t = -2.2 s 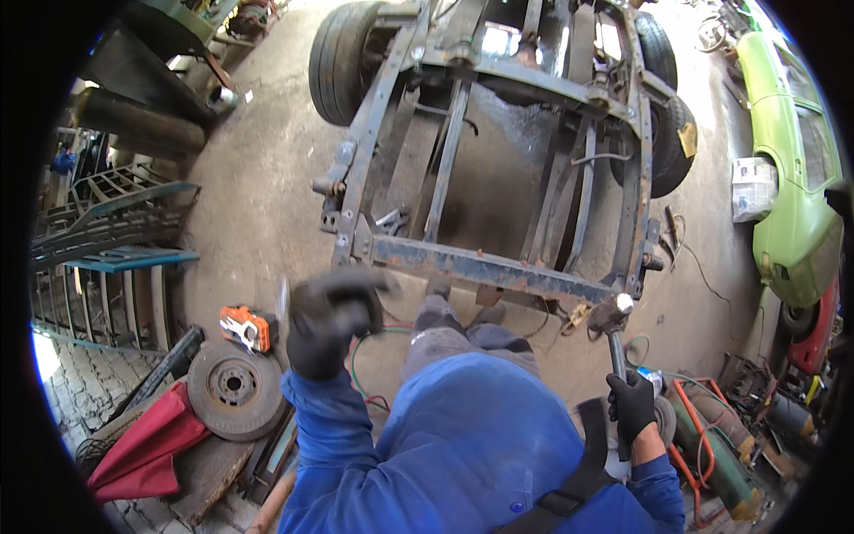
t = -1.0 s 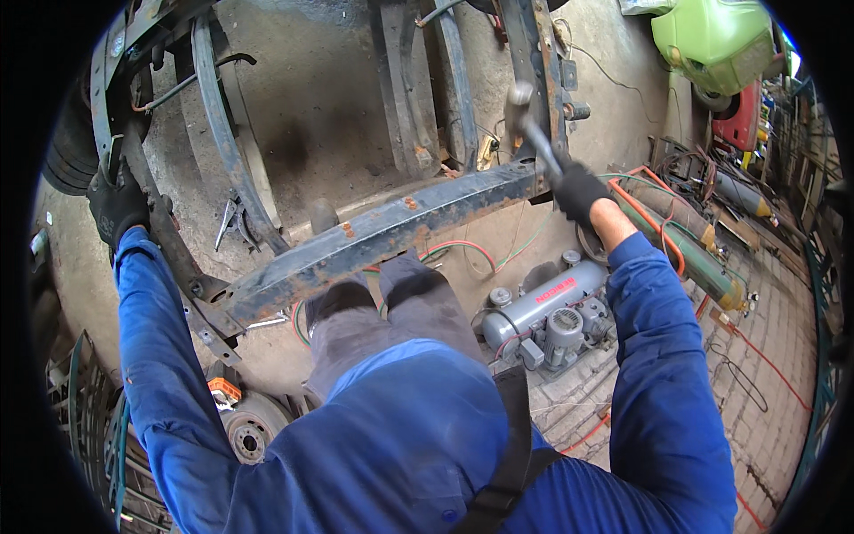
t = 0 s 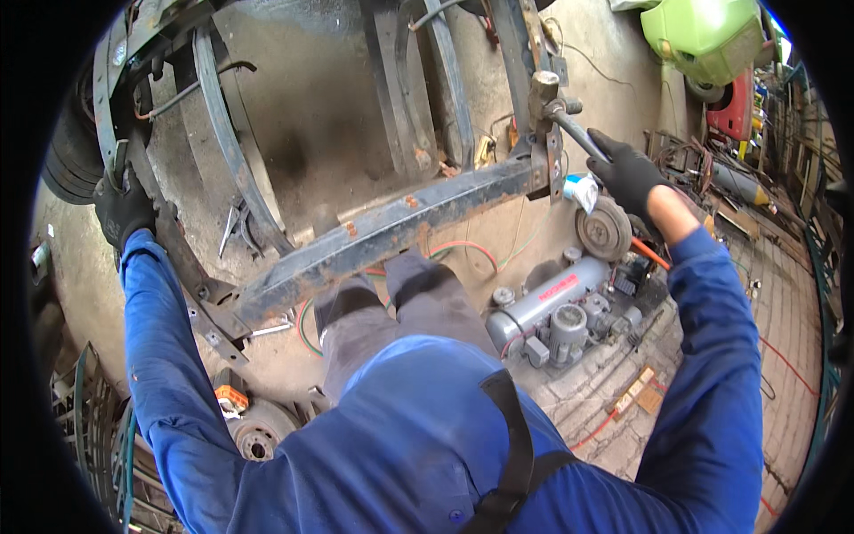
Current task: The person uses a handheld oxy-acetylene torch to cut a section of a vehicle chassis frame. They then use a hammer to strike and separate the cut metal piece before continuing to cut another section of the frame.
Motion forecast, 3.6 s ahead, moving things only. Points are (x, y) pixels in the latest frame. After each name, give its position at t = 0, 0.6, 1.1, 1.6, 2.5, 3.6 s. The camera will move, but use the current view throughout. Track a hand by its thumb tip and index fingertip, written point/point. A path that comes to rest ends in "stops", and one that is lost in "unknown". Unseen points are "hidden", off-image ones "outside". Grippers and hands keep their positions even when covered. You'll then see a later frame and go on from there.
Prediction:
steel-handled sledge hammer: (566, 123) (553, 156) (634, 124) (746, 91) hidden (337, 269)
left hand: (126, 166)/(113, 166) (127, 164)/(113, 169) (124, 166)/(111, 171) (126, 162)/(111, 168) (126, 161)/(113, 167) (100, 211)/(90, 207)
right hand: (591, 163)/(590, 139) (569, 193)/(572, 170) (675, 51)/(686, 20) (722, 130)/(727, 84) (673, 97)/(680, 71) (394, 301)/(370, 254)

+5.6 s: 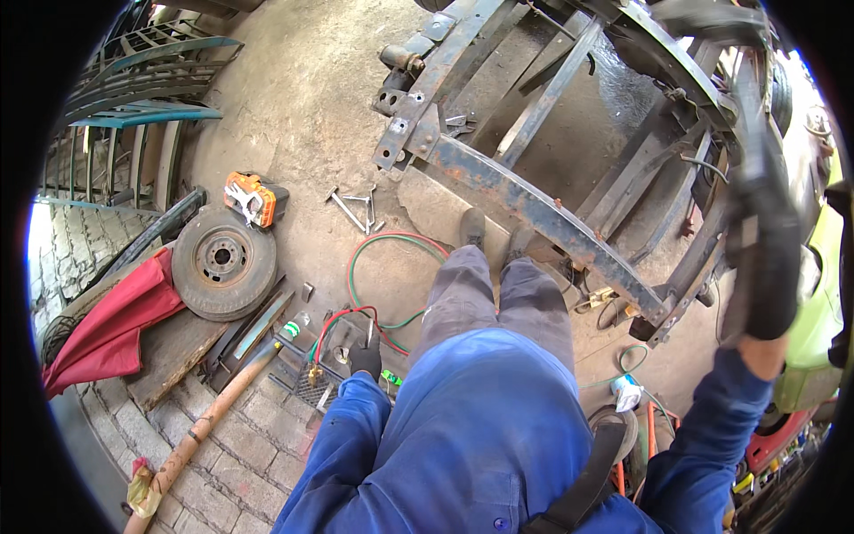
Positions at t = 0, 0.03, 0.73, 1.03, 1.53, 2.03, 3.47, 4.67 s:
steel-handled sledge hammer: (750, 100) (779, 97) (580, 224) (575, 235) (637, 103) (530, 123) (539, 170) (567, 166)
flat steel chisel: (370, 336) (369, 336) (325, 219) (352, 147) (419, 24) (459, 18) hidden (473, 300)
left hand: (374, 335)/(372, 338) (374, 336)/(371, 340) (342, 218)/(336, 209) (434, 15)/(427, 5) (478, 18)/(480, 5) (469, 18)/(473, 5) (454, 6)/(446, 6) (486, 294)/(490, 293)
right hand: (726, 187)/(726, 144) (765, 173)/(768, 135) (582, 280)/(593, 244) (575, 298)/(588, 262) (623, 143)/(639, 121) (554, 169)/(550, 141) (553, 237)/(562, 196) (559, 228)/(578, 203)

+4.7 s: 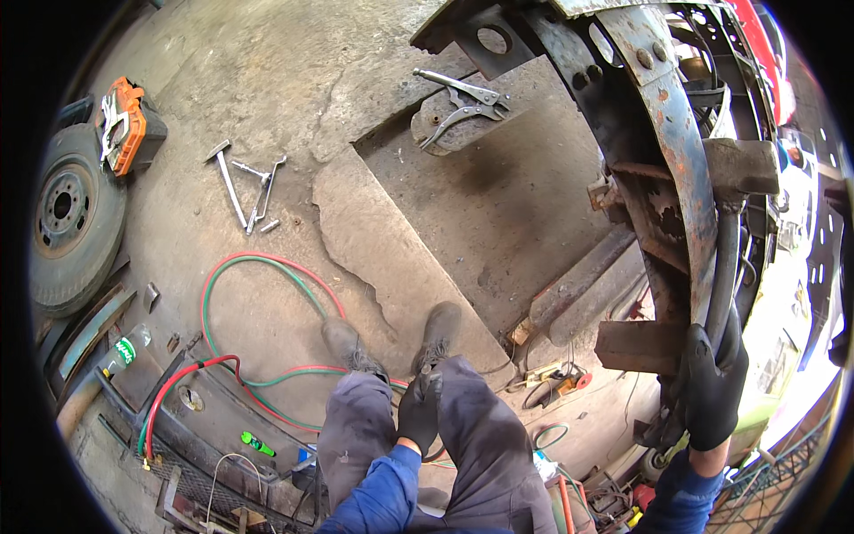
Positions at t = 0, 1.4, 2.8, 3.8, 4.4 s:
steel-handled sledge hammer: (729, 240) (725, 242) (720, 232) (720, 224) (729, 229)
flat steel chisel: (411, 387) (481, 102) (540, 75) (351, 121) hidden
left hand: (435, 382)/(439, 379) (492, 93)/(497, 64) (537, 63)/(537, 35) (351, 93)/(368, 95) (306, 231)/(300, 230)
right hand: (696, 330)/(710, 295) (695, 329)/(715, 293) (683, 315)/(698, 291) (687, 311)/(708, 282) (690, 308)/(710, 284)

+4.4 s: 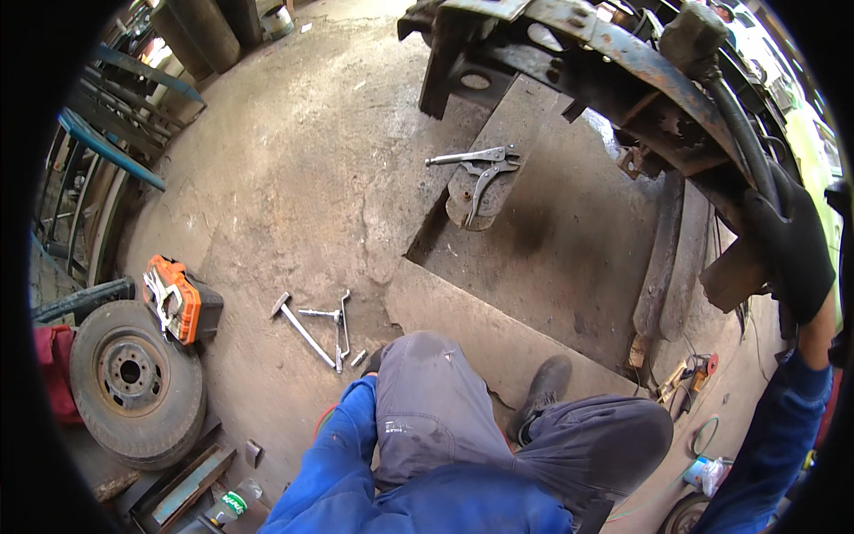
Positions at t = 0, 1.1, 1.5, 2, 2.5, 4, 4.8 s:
steel-handled sledge hammer: (729, 109) (718, 110) (710, 110) (761, 106) (740, 439) hidden hidden
left hand: (395, 355)/(389, 356) (239, 59)/(256, 29) outside outside outside outside (521, 55)/outside
right hand: (752, 197)/(752, 169) (745, 199)/(744, 172) (737, 196)/(751, 162) (761, 211)/(774, 171) (701, 459)/(713, 447) (809, 212)/(827, 170) (674, 114)/(664, 76)

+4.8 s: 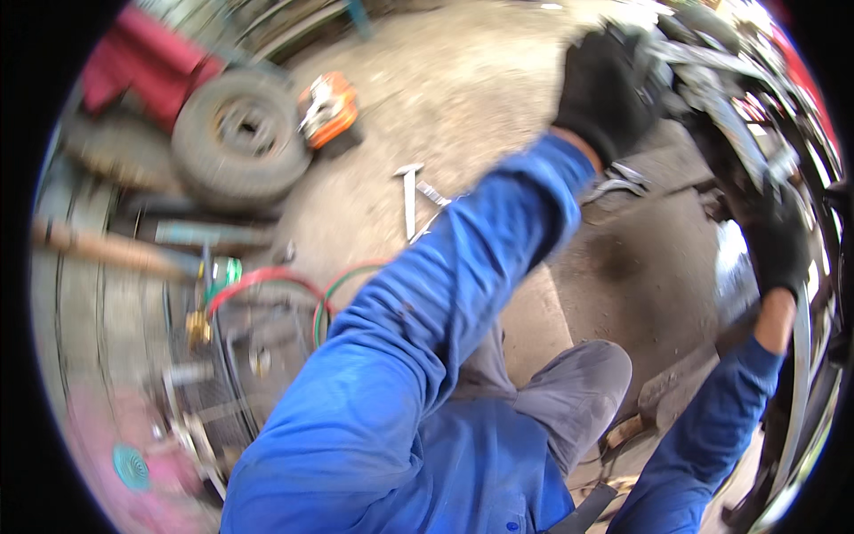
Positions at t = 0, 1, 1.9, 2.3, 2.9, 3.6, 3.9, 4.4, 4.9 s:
brass oxy-acetylene torch with hoses: (198, 328) (198, 328) (167, 294) (151, 272) (438, 196) (657, 150) (662, 176) (614, 217) (617, 206)
yellow lighter: hidden hidden hidden hidden (193, 329) (320, 147) (435, 132) (562, 184) (571, 177)
left hand: (661, 76)/(646, 38) (231, 328)/(218, 327) (222, 332)/(214, 349) (217, 316)/(208, 333) (201, 330)/(199, 333) (322, 160)/(333, 136) (432, 137)/(438, 112) (551, 147)/(577, 155) (570, 146)/(587, 157)
right hand: (763, 205)/(765, 171) (674, 234)/(680, 208) (217, 342)/(216, 335) (180, 260)/(185, 246) (478, 255)/(481, 259) (608, 297)/(692, 199) (625, 337)/(667, 256) (625, 354)/(617, 310) (603, 334)/(617, 306)

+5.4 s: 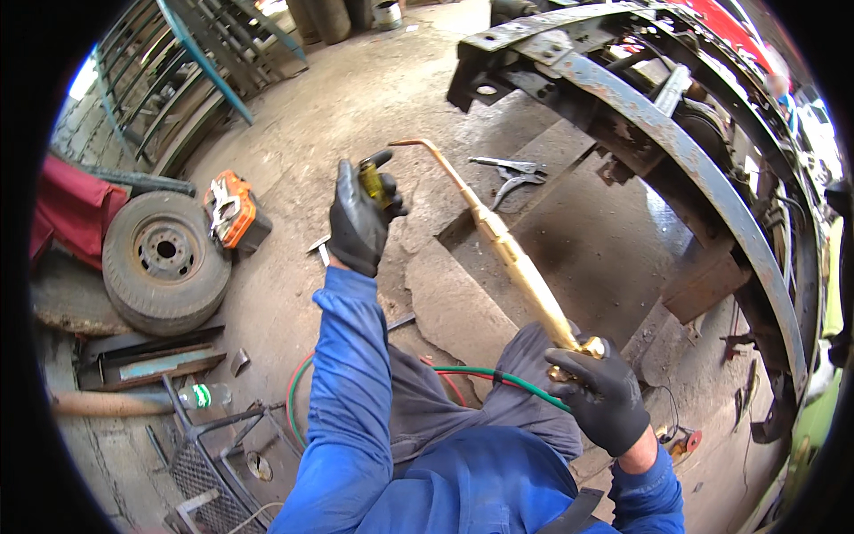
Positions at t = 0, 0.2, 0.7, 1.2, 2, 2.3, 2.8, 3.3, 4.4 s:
brass oxy-acetylene torch with hoses: (515, 260) (511, 268) (503, 274) (521, 235) (504, 229) (502, 230) (514, 228) (573, 288) (585, 161)
yellow lighter: (374, 184) (379, 185) (368, 193) (506, 251) (488, 244) (483, 245) (425, 232) hidden (727, 174)
left hand: (341, 162)/(388, 156) (348, 160)/(388, 161) (364, 172)/(380, 169) (542, 261)/(548, 244) (520, 250)/(527, 241) (515, 251)/(523, 241) (479, 221)/(478, 214) (723, 176)/(717, 151) (708, 186)/(704, 177)
right hand: (553, 392)/(552, 358) (553, 397)/(551, 365) (549, 398)/(542, 362) (547, 367)/(543, 330) (555, 335)/(563, 307) (551, 341)/(559, 311) (571, 343)/(577, 312) (599, 349)/(604, 322) (612, 334)/(636, 300)

